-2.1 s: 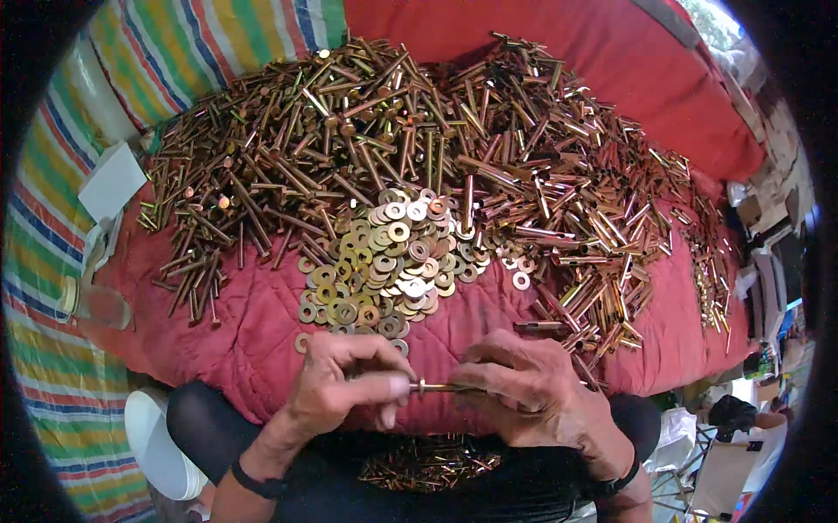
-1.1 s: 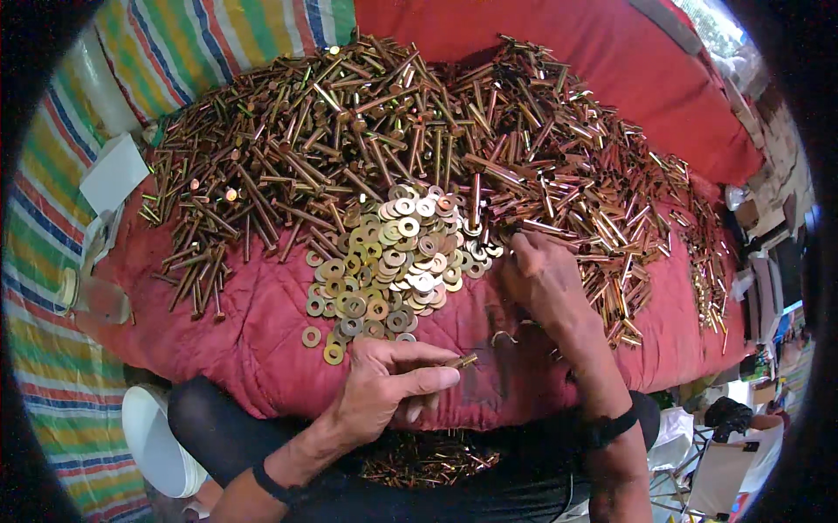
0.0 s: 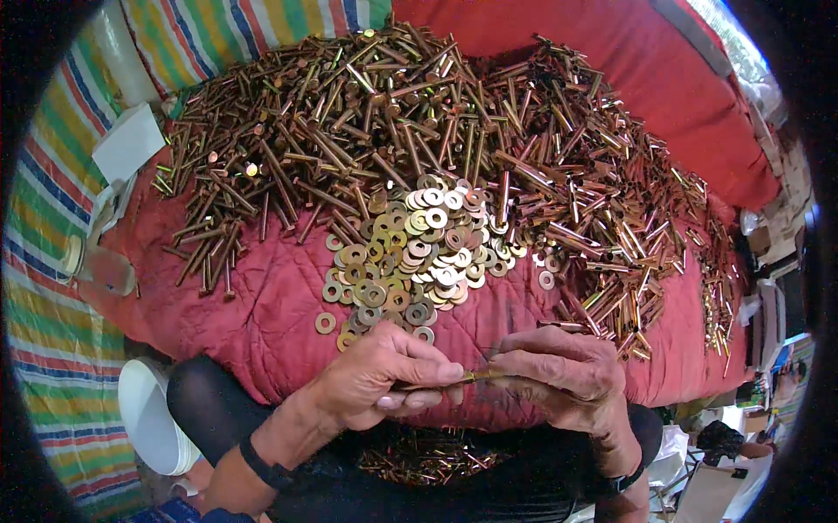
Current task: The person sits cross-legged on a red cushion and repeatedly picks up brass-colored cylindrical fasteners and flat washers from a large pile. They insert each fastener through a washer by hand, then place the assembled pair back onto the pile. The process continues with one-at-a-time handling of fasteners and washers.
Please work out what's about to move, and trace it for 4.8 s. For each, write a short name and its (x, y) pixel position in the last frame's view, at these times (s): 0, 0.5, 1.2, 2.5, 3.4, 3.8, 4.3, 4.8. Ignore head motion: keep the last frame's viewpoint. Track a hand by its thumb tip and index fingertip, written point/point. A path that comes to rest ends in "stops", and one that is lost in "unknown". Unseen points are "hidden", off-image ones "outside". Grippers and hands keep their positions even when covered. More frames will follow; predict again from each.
brass bolt: (439, 380) (448, 380) (457, 370) (462, 383) hidden hidden hidden hidden
brass anchor sleeve: (469, 377) (479, 374) (487, 364) (481, 383) hidden hidden hidden hidden
brass bolt: hidden hidden hidden hidden hidden hidden (279, 221) (445, 310)
flat brass washer: hidden hidden hidden hidden hidden hidden (441, 324) (479, 308)
brass anchor sleeve: hidden hidden hidden hidden hidden (467, 357) (464, 345) (510, 335)
left hand: (454, 363)/(456, 393) (464, 372)/(463, 384) (468, 374)/(466, 364) (466, 385)/(467, 388) (290, 224)/(284, 209) (301, 233)/(295, 235) (277, 231)/(268, 226) (432, 320)/(433, 317)
right hand: (499, 390)/(494, 359) (500, 390)/(494, 358) (519, 356)/(523, 359) (491, 391)/(497, 366) (562, 248)/(555, 229) (453, 359)/(453, 338) (453, 340)/(458, 331) (489, 329)/(493, 322)

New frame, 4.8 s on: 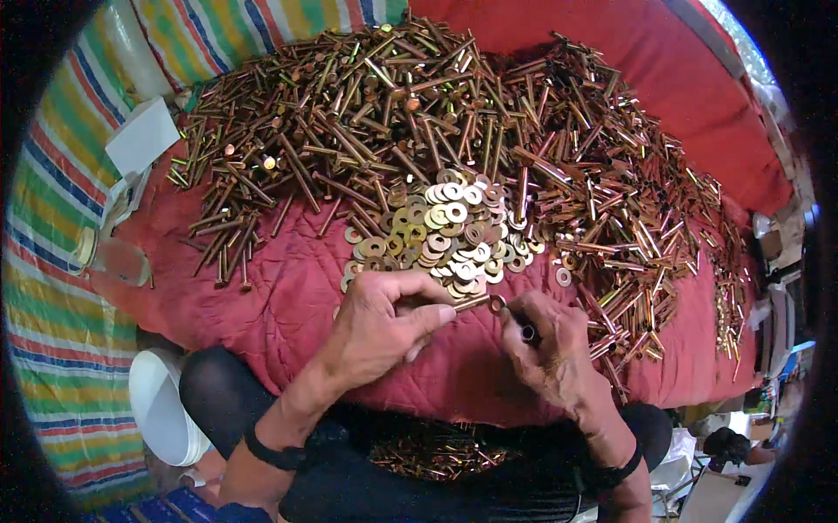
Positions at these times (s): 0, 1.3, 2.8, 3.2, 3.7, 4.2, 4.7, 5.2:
brass bolt: (463, 305) (430, 381) (448, 337) (449, 360) (472, 369) (474, 363) (476, 358) (478, 353)
flat brass washer: (496, 303) (419, 382) hidden hidden hidden hidden hidden hidden
brass anchor sleeve: (526, 331) hidden (467, 326) (467, 357) (492, 370) (510, 388) (503, 370) (496, 352)
long brass bolt: hidden hidden hidden hidden hidden hidden (420, 166) (494, 116)
left hand: (450, 314)/(451, 312) (461, 309)/(496, 348) (467, 347)/(461, 328) (485, 373)/(487, 346) (494, 377)/(480, 357) (489, 389)/(496, 373) (495, 395)/(498, 379) (491, 364)/(481, 347)
right hand: (506, 324)/(510, 318) (481, 395)/(468, 361) (578, 278)/(578, 264) (570, 289)/(572, 278) (577, 271)/(576, 257) (468, 201)/(462, 181) (416, 176)/(427, 162) (537, 75)/(508, 84)

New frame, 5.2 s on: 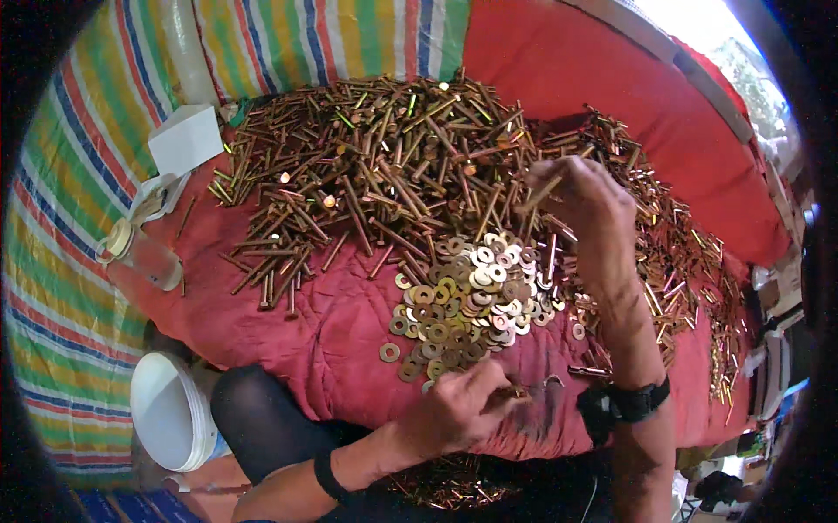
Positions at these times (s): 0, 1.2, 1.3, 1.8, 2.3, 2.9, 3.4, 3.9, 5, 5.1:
brass anchor sleeve: (520, 392) (520, 397) (517, 401) (522, 411) (522, 413) (527, 411) (523, 417) (525, 417) (525, 410) (525, 410)
long brass bolt: (541, 194) (547, 414) (543, 418) (545, 426) (544, 430) (550, 428) (552, 430) (554, 432) (550, 425) (549, 425)
left hand: (514, 402)/(508, 387) (534, 403)/(518, 394) (552, 407)/(531, 401) (545, 392)/(511, 403) (540, 390)/(510, 403) stops
right hand: (581, 163)/(554, 166) (547, 432)/(560, 416) (545, 438)/(557, 421) (544, 449)/(553, 431) (549, 446)/(553, 433) (558, 438)/(553, 441) (570, 462)/(566, 429) (565, 460)/(566, 443) (556, 436)/(563, 428) (555, 435)/(562, 430)

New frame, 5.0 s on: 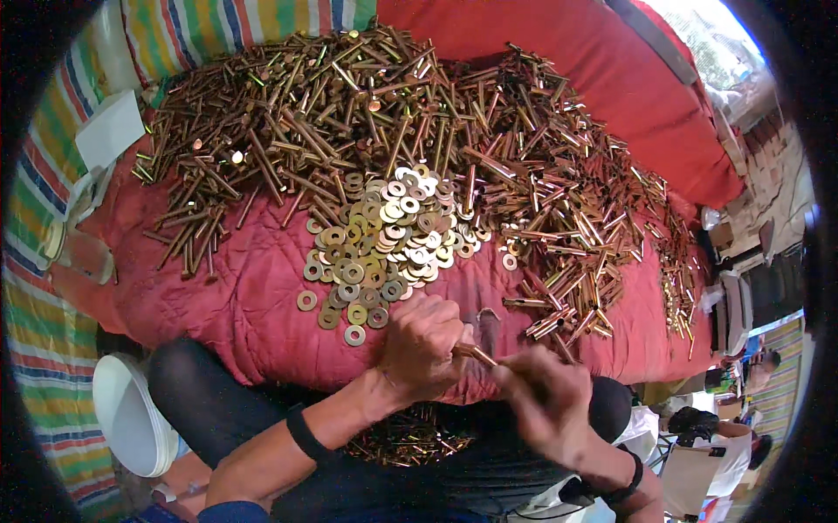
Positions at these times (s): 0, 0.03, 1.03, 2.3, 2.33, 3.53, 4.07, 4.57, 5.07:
brass anchor sleeve: (462, 349) (462, 349) (459, 340) hidden hidden hidden (455, 311) (452, 322) (677, 333)
long brass bolt: (490, 362) (488, 362) (491, 348) (531, 306) (530, 307) (535, 308) (522, 297) (487, 287) (487, 287)
left hand: (472, 333)/(442, 344) (473, 332)/(442, 344) (469, 327)/(439, 339) (487, 328)/(483, 292) (485, 331)/(484, 295) (459, 323)/(475, 313) (451, 321)/(450, 303) (416, 335)/(425, 325) (331, 305)/(350, 276)
right hand: (498, 373)/(505, 365) (497, 373)/(504, 366) (504, 367)/(511, 365) (548, 320)/(544, 313) (550, 320)/(546, 313) (572, 324)/(562, 318) (517, 303)/(532, 277) (432, 331)/(435, 319) (625, 314)/(629, 299)

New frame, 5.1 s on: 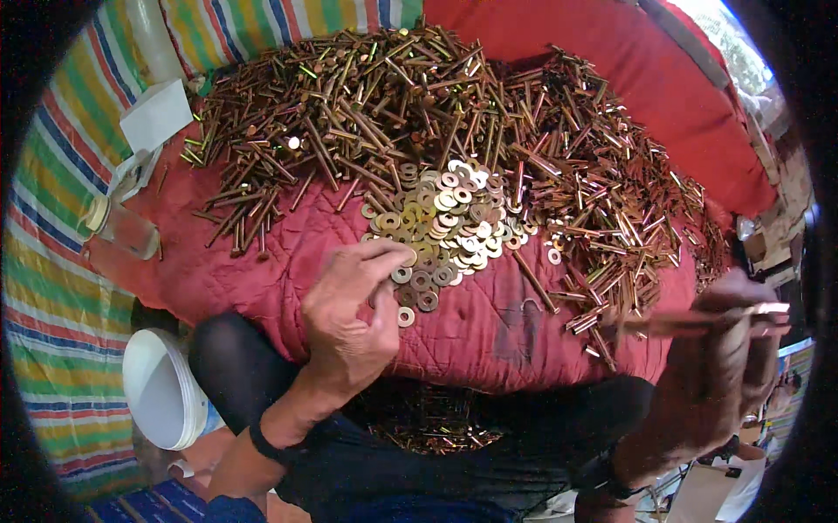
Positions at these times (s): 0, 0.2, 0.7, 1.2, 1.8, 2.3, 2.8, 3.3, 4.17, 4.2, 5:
brass bolt: hidden hidden (489, 310) (454, 293) (451, 313) (454, 317) (456, 320) (456, 323) (452, 322) (453, 322) (460, 309)
brass anchor sleeve: (707, 320) (519, 320) (503, 306) (472, 266) (467, 299) (469, 307) (470, 312) (471, 316) (467, 314) (468, 313) (476, 301)
left hand: (384, 284)/(406, 256) (374, 301)/(402, 276) (499, 311)/(506, 287) (458, 275)/(478, 278) (456, 305)/(467, 306) (461, 315)/(469, 315) (464, 321)/(469, 319) (465, 325)/(470, 325) (460, 323)/(466, 322) (461, 323)/(466, 322) (461, 307)/(474, 309)
right hand: (661, 299)/(665, 288) (489, 319)/(496, 313) (489, 332)/(498, 309) (593, 265)/(592, 253) (568, 267)/(567, 259) (558, 249)/(553, 232) (579, 247)/(576, 225) (561, 235)/(565, 216) (539, 286)/(540, 256) (541, 278)/(541, 254) (525, 285)/(514, 276)

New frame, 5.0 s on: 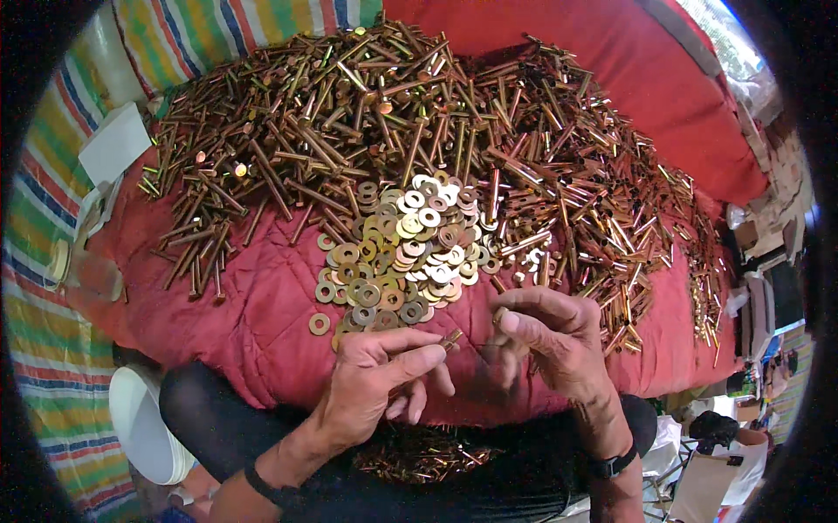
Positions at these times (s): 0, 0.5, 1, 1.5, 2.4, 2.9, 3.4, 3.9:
brass bolt: (432, 350) (419, 388) (439, 381) (435, 371) (440, 378) (453, 382) hidden hidden
brass anchor sleeve: (450, 340) (455, 369) (465, 372) (461, 362) (465, 375) hidden hidden hidden
small brass cone nut: (499, 315) (471, 359) (480, 367) (478, 354) (478, 372) hidden hidden hidden
left hand: (433, 350)/(449, 347) (440, 368)/(453, 380) (460, 388)/(456, 367) (455, 378)/(453, 361) (455, 388)/(457, 377) (467, 393)/(471, 392) (304, 232)/(290, 215) (283, 208)/(279, 193)
right hand: (505, 320)/(492, 307) (484, 370)/(478, 347) (480, 375)/(486, 358) (492, 373)/(497, 346) (478, 379)/(487, 362) (483, 391)/(497, 368) (517, 311)/(527, 286) (521, 301)/(524, 270)

